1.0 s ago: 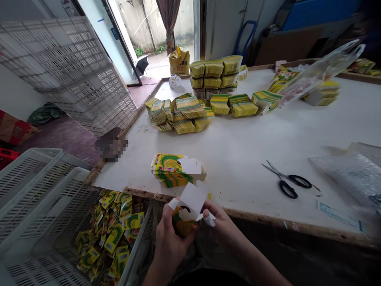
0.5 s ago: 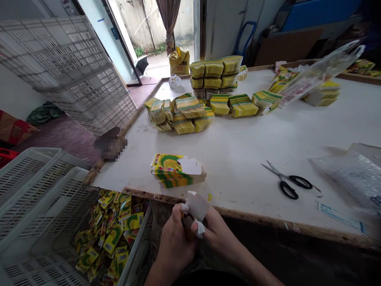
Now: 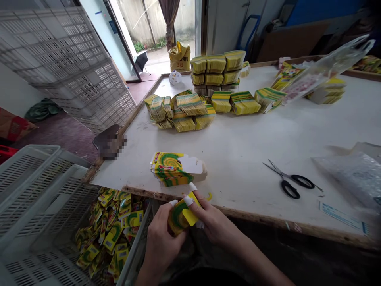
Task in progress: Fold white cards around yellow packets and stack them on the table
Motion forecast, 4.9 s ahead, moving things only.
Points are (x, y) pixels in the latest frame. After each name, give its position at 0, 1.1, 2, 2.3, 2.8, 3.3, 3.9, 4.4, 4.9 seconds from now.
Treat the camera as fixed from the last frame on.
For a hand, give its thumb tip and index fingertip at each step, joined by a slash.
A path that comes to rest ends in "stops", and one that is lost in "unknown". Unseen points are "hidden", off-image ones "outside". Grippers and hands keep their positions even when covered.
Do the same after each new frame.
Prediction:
yellow and green paper carton: (173, 163) (168, 162) (178, 170) (176, 168) (142, 217) (168, 210) (183, 218) (190, 224) (188, 217)
right hand: (199, 217)/(185, 197) (183, 170)/(177, 157) (190, 174)/(180, 167) (190, 177)/(181, 166) (177, 227)/(164, 209) (180, 223)/(181, 213) (195, 221)/(190, 224) (198, 202)/(197, 213) (204, 214)/(192, 208)

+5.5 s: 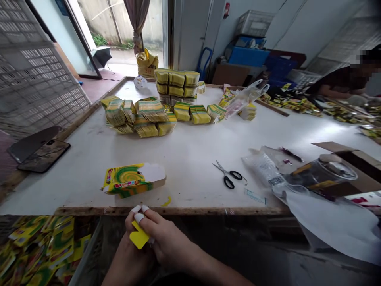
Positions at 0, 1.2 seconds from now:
left hand: (151, 235)/(143, 209) (144, 238)/(133, 210)
right hand: (146, 242)/(133, 214) (152, 233)/(141, 231)

